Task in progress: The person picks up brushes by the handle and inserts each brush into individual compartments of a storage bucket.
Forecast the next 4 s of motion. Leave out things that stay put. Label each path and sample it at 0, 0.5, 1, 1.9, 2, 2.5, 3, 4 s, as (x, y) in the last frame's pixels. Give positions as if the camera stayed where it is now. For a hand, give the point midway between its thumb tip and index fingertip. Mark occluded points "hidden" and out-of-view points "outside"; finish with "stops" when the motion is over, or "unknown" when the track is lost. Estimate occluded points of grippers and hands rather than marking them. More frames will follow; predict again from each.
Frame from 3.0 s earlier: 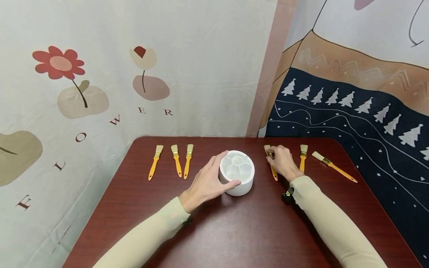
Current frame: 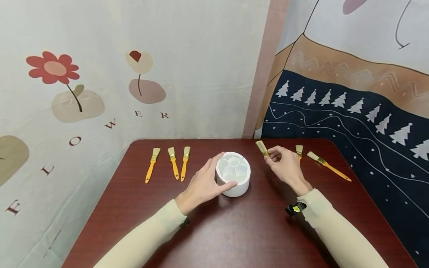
yellow-handled paintbrush: (268, 158) (268, 161) (265, 164) (250, 164) (248, 164) (241, 163) (239, 167) (239, 175)
right hand: (260, 156) (260, 157) (256, 160) (242, 162) (240, 162) (235, 161) (233, 165) (234, 176)

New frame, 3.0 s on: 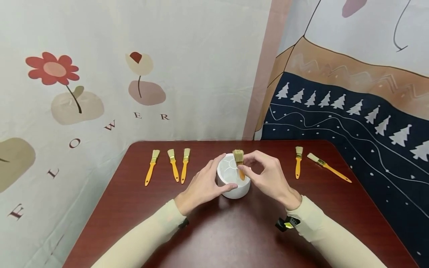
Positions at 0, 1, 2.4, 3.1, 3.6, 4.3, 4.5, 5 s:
yellow-handled paintbrush: (241, 167) (241, 176) (241, 179) (240, 179) (238, 179) (235, 180) (233, 180) (231, 180)
right hand: (235, 166) (235, 177) (241, 182) (257, 172) (261, 170) (269, 166) (272, 165) (279, 164)

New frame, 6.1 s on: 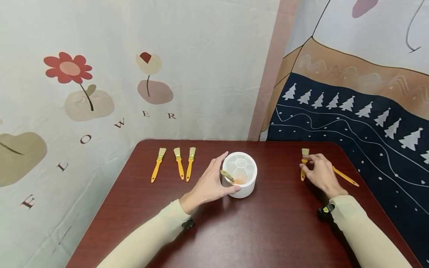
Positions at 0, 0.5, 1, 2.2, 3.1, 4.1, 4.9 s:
yellow-handled paintbrush: (233, 179) (233, 179) (233, 180) (227, 176) (225, 173) stops
yellow-handled paintbrush: (304, 164) (303, 164) (303, 164) (304, 165) (304, 165) (302, 161) (289, 161)
right hand: (296, 162) (301, 160) (302, 161) (299, 161) (297, 161) (295, 154) (284, 152)

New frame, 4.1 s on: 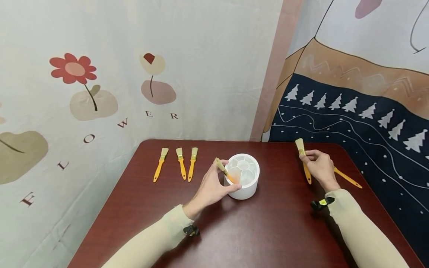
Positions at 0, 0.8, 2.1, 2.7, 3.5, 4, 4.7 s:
yellow-handled paintbrush: (304, 162) (292, 161) (267, 164) (260, 162) (251, 164) (247, 172) (245, 179)
right hand: (297, 155) (286, 153) (262, 160) (255, 159) (246, 163) (243, 172) (241, 184)

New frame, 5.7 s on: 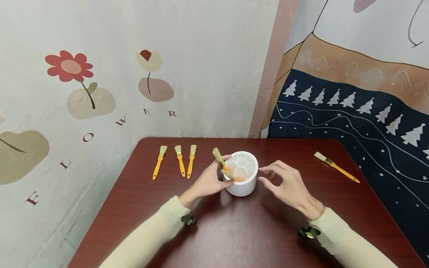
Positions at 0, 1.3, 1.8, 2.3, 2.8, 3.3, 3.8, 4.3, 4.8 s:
yellow-handled paintbrush: (223, 163) (224, 161) (225, 162) (226, 160) (227, 159) (227, 158) (228, 157) stops
yellow-handled paintbrush: (233, 178) (232, 177) (232, 177) (230, 177) (229, 175) (228, 175) (228, 174) (226, 171) (227, 170)
right hand: (255, 176) (280, 164) (289, 162) (298, 160) (310, 158) (320, 158) (324, 163) (327, 165) (325, 167)

